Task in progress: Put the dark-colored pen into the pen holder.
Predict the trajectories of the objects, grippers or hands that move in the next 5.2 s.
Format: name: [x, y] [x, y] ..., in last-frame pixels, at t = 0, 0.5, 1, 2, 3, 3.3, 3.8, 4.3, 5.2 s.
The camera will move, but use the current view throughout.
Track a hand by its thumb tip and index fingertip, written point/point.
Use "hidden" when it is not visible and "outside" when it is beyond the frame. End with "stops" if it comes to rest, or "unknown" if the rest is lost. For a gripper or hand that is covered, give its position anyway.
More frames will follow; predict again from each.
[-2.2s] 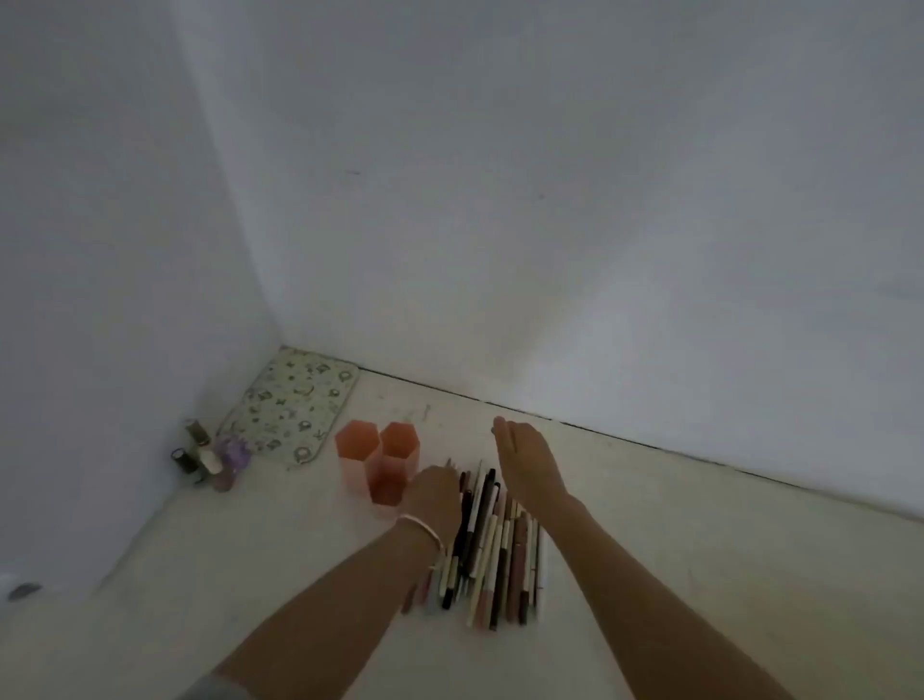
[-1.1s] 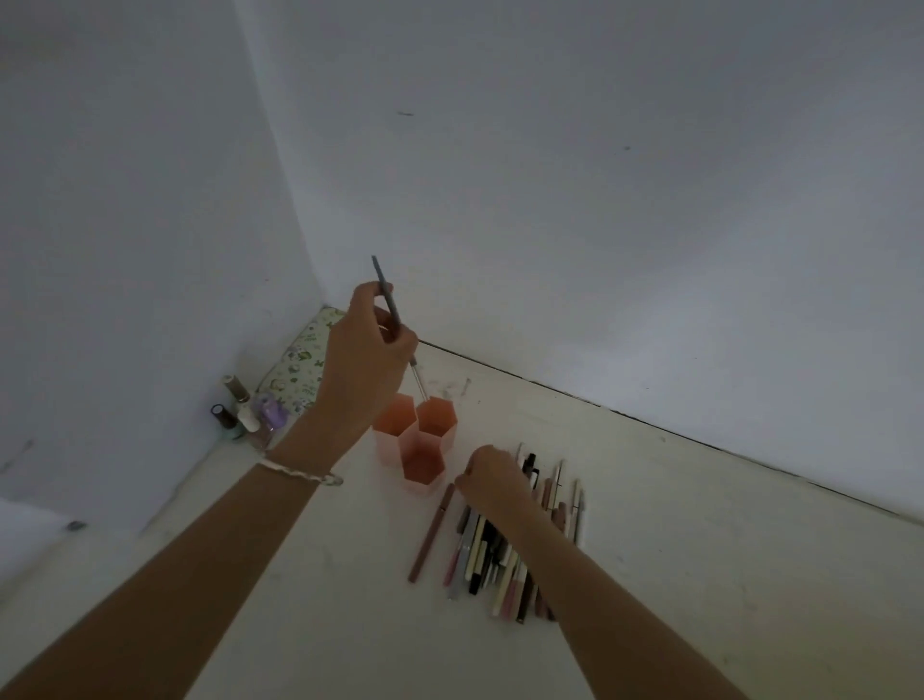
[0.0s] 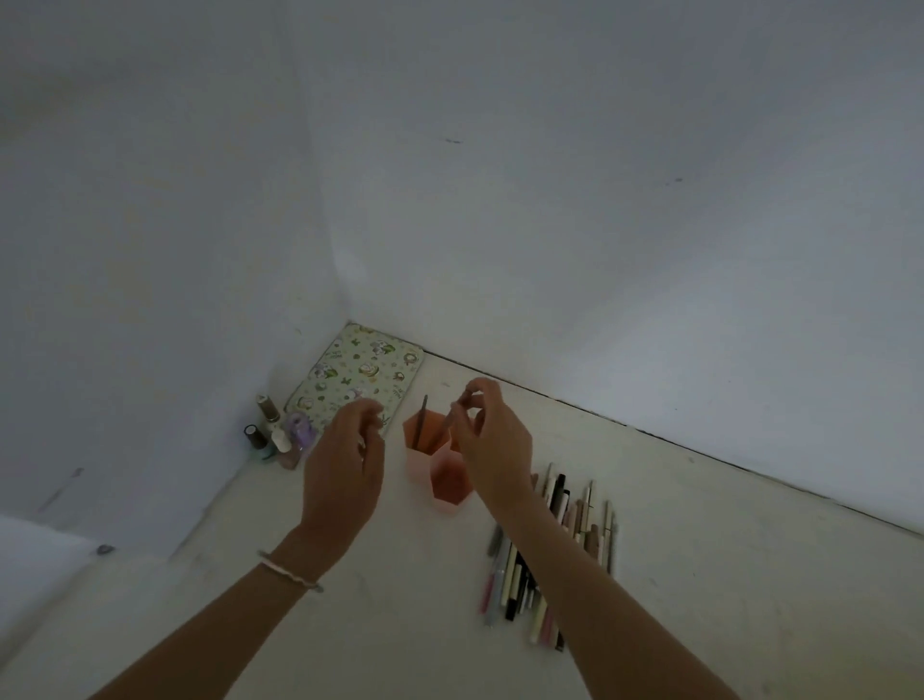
cream pen: hidden hidden [541, 491] [462, 403] [432, 437] [432, 437] [432, 437] hidden hidden
gray pen: [497, 538] [497, 538] [497, 538] [497, 538] hidden hidden [445, 350] hidden hidden
white pen with brown cap: hidden hidden hidden hidden hidden [548, 473] [553, 454] [469, 401] [424, 429]
left hand: [368, 424]/[381, 408] [508, 520]/[505, 483] [516, 418]/[508, 384] [364, 377]/[369, 358] [514, 464]/[519, 454] [531, 414]/[549, 380] [417, 328]/[402, 281] [371, 393]/[376, 390] [504, 506]/[508, 493]
right hand: [456, 404]/[461, 395] [597, 425]/[589, 411] [549, 482]/[541, 481] [482, 387]/[494, 369] [606, 444]/[596, 427] [554, 472]/[566, 474] [584, 418]/[585, 419] [507, 375]/[509, 362] [613, 439]/[602, 427]

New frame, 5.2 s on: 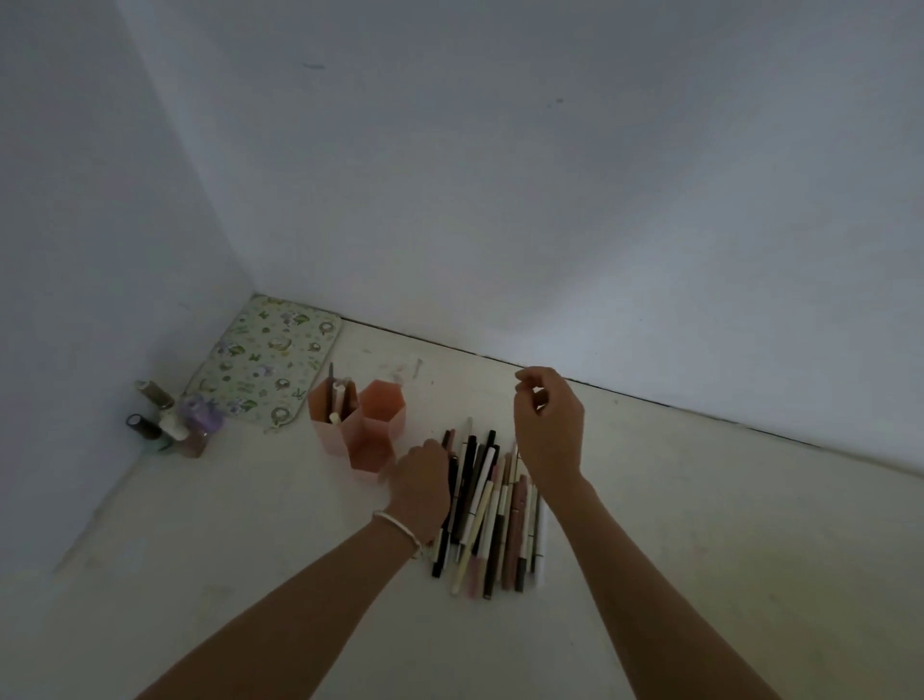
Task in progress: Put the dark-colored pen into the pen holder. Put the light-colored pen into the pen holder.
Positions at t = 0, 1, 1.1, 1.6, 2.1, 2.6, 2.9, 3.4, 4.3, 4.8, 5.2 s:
pink and silver pen: hidden [416, 375] [423, 376] [356, 341] [345, 385] stops
thin black pen: [423, 501] [423, 501] [423, 501] [453, 423] [331, 360] hidden hidden hidden hidden hidden hidden
black and white pen: hidden hidden hidden [438, 518] [438, 518] [438, 518] [437, 484] [436, 424] [312, 374] hidden hidden
dusty pink pen: hidden hidden hidden [430, 494] [430, 494] [430, 494] [430, 494] [430, 494] [418, 357] [326, 413] hidden
rose-brown pen: hidden hidden hidden hidden hidden hidden hidden hidden [402, 559] [402, 559] [429, 496]
left hand: [429, 468]/[434, 455] [414, 345]/[404, 290] [420, 344]/[412, 290] [349, 313]/[325, 258] [271, 371]/[279, 352] [399, 411]/[411, 409] [449, 466]/[442, 456] [441, 391]/[434, 353] [321, 377]/[318, 357] [248, 362]/[258, 336] [449, 459]/[443, 443]
right hand: [528, 389]/[516, 378] [441, 444]/[446, 435] [440, 446]/[445, 433] [475, 380]/[484, 371] [425, 320]/[429, 301] [439, 361]/[429, 347] [524, 390]/[509, 381] [485, 415]/[477, 406] [460, 324]/[474, 291] [354, 393]/[344, 368] [537, 368]/[526, 338]

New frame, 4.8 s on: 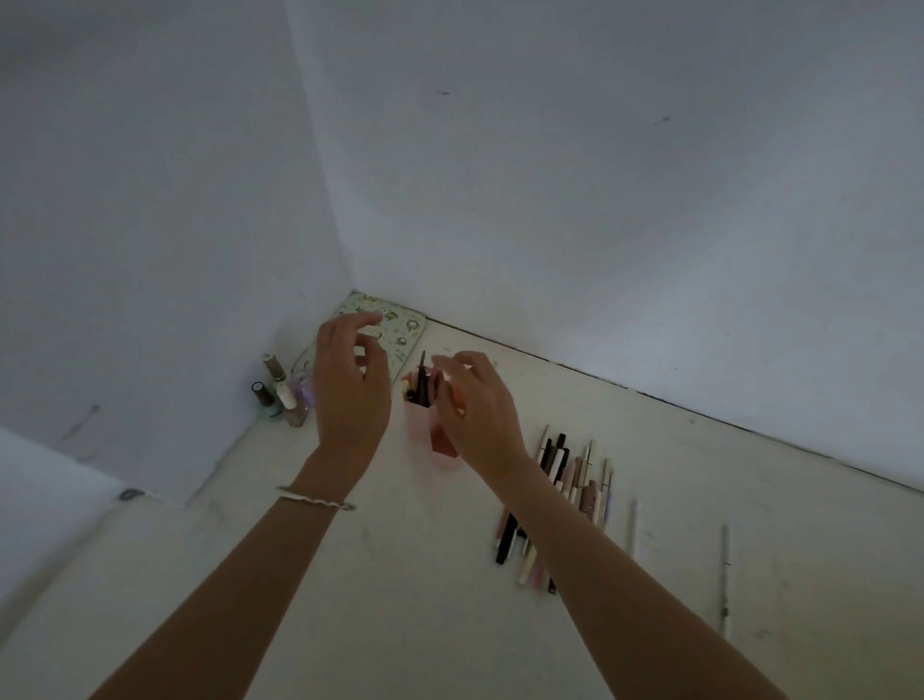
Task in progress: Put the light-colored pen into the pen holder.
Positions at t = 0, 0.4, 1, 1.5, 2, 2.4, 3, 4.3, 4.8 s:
rose-brown pen: [502, 524] [519, 475] [532, 434] [503, 379] hidden hidden hidden hidden hidden
black pen: [507, 537] [507, 537] [507, 537] [499, 523] [518, 352] [429, 376] hidden hidden hidden
gray-beige pen: hidden hidden [531, 495] [531, 495] [531, 495] hidden hidden [371, 292] [398, 329]
slim silver pen: hidden hidden hidden hidden hidden hidden hidden [538, 389] [503, 341]
left hand: [367, 339]/[376, 317] [522, 453]/[517, 439] [524, 446]/[518, 436] [491, 371]/[476, 311] [410, 359]/[413, 349] [364, 338]/[373, 319] [521, 477]/[516, 471] [406, 332]/[344, 261] [428, 358]/[367, 294]
right hand: [447, 377]/[440, 354] [622, 368]/[613, 339] [606, 402]/[595, 387] [508, 464]/[506, 454] [540, 328]/[555, 310] [440, 375]/[441, 362] [643, 412]/[635, 386] [556, 367]/[573, 343] [531, 322]/[555, 291]

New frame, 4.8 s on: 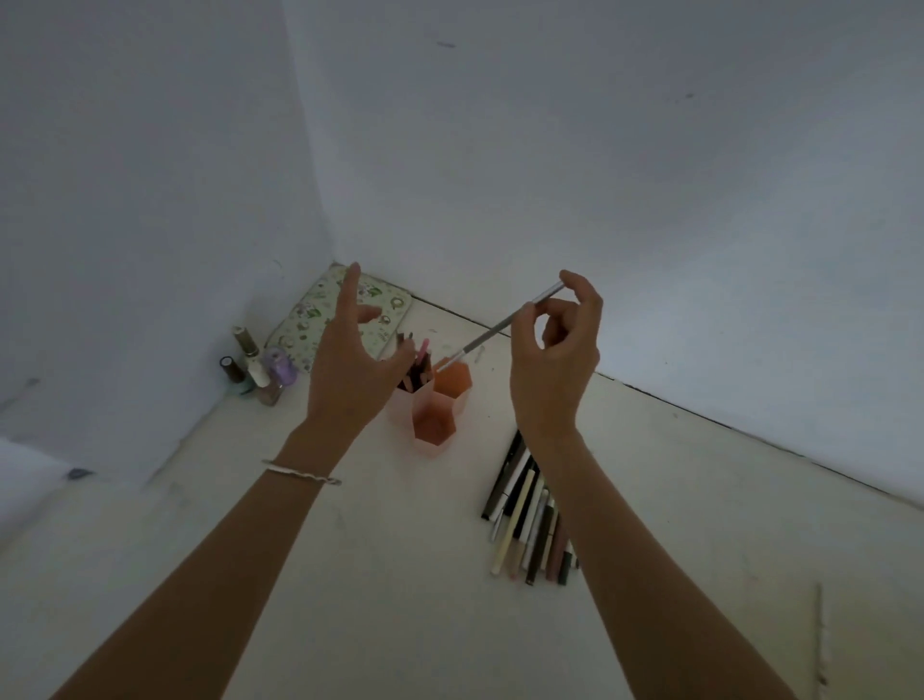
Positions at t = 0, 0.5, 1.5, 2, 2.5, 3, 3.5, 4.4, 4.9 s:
gray-beige pen: [385, 308] [408, 343] [408, 343] [408, 343] [408, 343] [408, 343] [408, 343] hidden hidden
black pen with silver band: [511, 479] [513, 448] [516, 381] [462, 356] [392, 329] hidden hidden hidden hidden
white pen: [508, 488] [508, 488] [508, 488] [523, 419] [546, 317] [429, 350] hidden hidden hidden
dark brown pen: [501, 476] [501, 476] [501, 476] [501, 476] [501, 476] [501, 476] [501, 476] [525, 362] [386, 321]
black pen: hidden hidden [538, 449] [538, 449] [538, 449] [538, 449] [538, 449] [514, 478] [550, 330]
left hand: [417, 341]/[351, 267] [373, 303]/[358, 259] [515, 390]/[511, 366] [463, 354]/[428, 277] [396, 343]/[386, 289] [340, 337]/[345, 306] [500, 437]/[506, 421] [523, 346]/[531, 292] [383, 332]/[381, 288]
right hand: [529, 309]/[557, 277] [446, 357]/[439, 331] [543, 437]/[543, 421] [480, 433]/[487, 409] [553, 317]/[582, 282] [437, 353]/[434, 322] [575, 370]/[580, 330] [542, 424]/[540, 413] [584, 306]/[593, 289]

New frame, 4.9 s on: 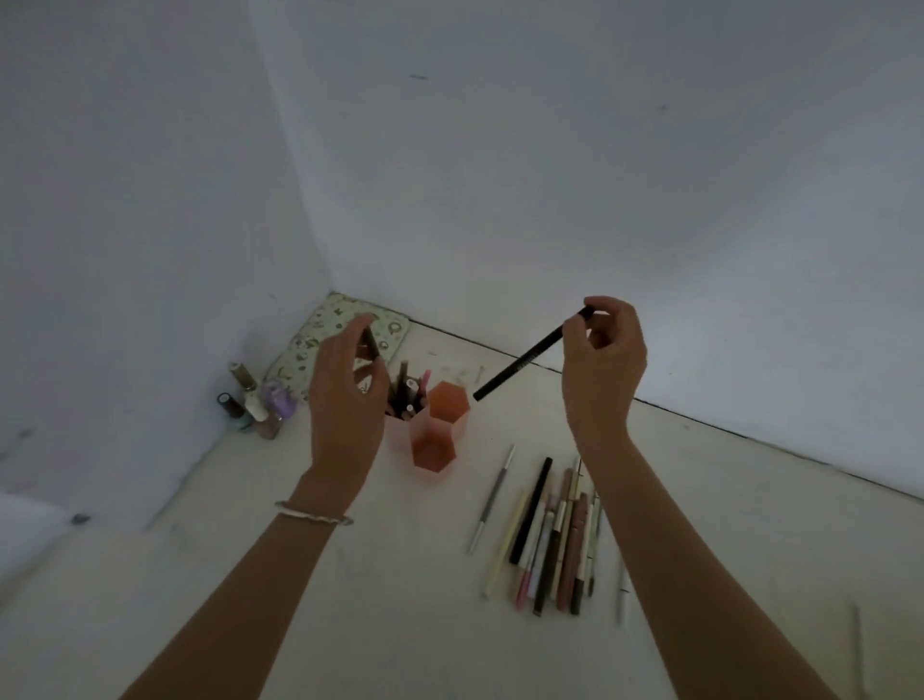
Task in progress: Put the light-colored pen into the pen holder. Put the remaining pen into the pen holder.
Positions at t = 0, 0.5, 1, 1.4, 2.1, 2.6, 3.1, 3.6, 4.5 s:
black pen: [533, 354] [415, 377] hidden hidden hidden hidden hidden hidden hidden
slim silver and gray pen: [491, 499] [491, 499] hidden hidden [453, 324] [366, 340] hidden hidden hidden
black pen with lettering: [531, 511] [531, 511] [531, 511] [531, 511] [544, 470] [524, 354] [407, 355] hidden hidden
cream pen: [504, 546] [504, 546] [504, 546] [504, 546] [504, 546] [504, 546] [504, 546] [504, 546] [508, 422]
left hand: [373, 361]/[368, 317] [316, 359]/[325, 335] [511, 457]/[518, 441] [511, 467]/[512, 452] [454, 324]/[414, 256] [374, 354]/[356, 298] [304, 372]/[304, 343] [505, 462]/[514, 453] [510, 412]/[510, 361]
right hand: [575, 323]/[583, 305] [435, 367]/[431, 346] [581, 388]/[582, 355] [603, 436]/[600, 412] [554, 424]/[553, 422] [581, 314]/[583, 301] [456, 324]/[457, 305] [533, 365]/[536, 335] [538, 463]/[536, 457]

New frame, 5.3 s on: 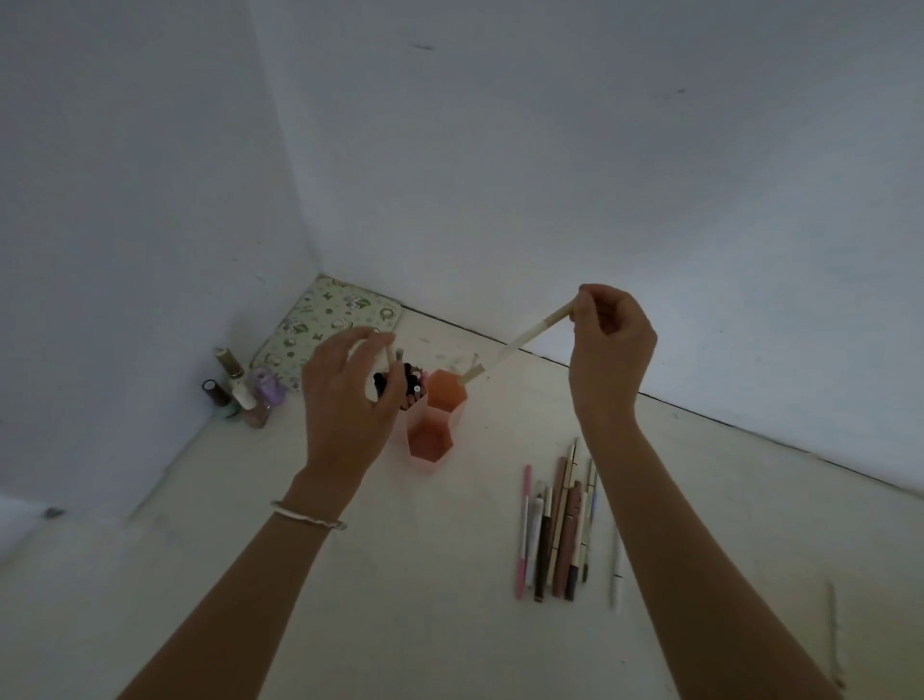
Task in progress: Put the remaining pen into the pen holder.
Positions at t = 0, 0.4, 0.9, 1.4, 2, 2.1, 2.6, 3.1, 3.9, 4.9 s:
cream pen with beige cap: [520, 341] [454, 363] stops
pink and silver pen: [524, 531] [524, 531] [525, 531] [523, 419] [454, 320] [451, 322] [476, 364] stops
white pen with clear cap: [534, 541] [534, 541] [542, 531] [548, 522] [572, 415] [575, 407] [478, 379] [464, 388] hidden hidden
dark brown pen with silver cap: [543, 546] [543, 546] [543, 546] [543, 546] [543, 546] [543, 546] [543, 546] [543, 546] [524, 401] [446, 386]
tan pen: [556, 512] [556, 512] [556, 512] [556, 512] [556, 512] [556, 512] [556, 512] [556, 512] [546, 506] [472, 399]
left hand: [390, 359]/[387, 339] [355, 356]/[353, 318] [538, 489]/[521, 473] [526, 400]/[519, 350] [460, 332]/[453, 286] [454, 333]/[451, 300] [401, 346]/[402, 292] [538, 502]/[522, 488] [503, 383]/[501, 329] [419, 327]/[423, 277]
right hand: [587, 300]/[579, 293] [473, 341]/[465, 329] [619, 379]/[608, 347] [555, 478]/[550, 466] [594, 379]/[590, 375] [605, 364]/[602, 361] [498, 354]/[499, 344] [623, 368]/[615, 342] [550, 462]/[544, 446] [471, 387]/[472, 380]

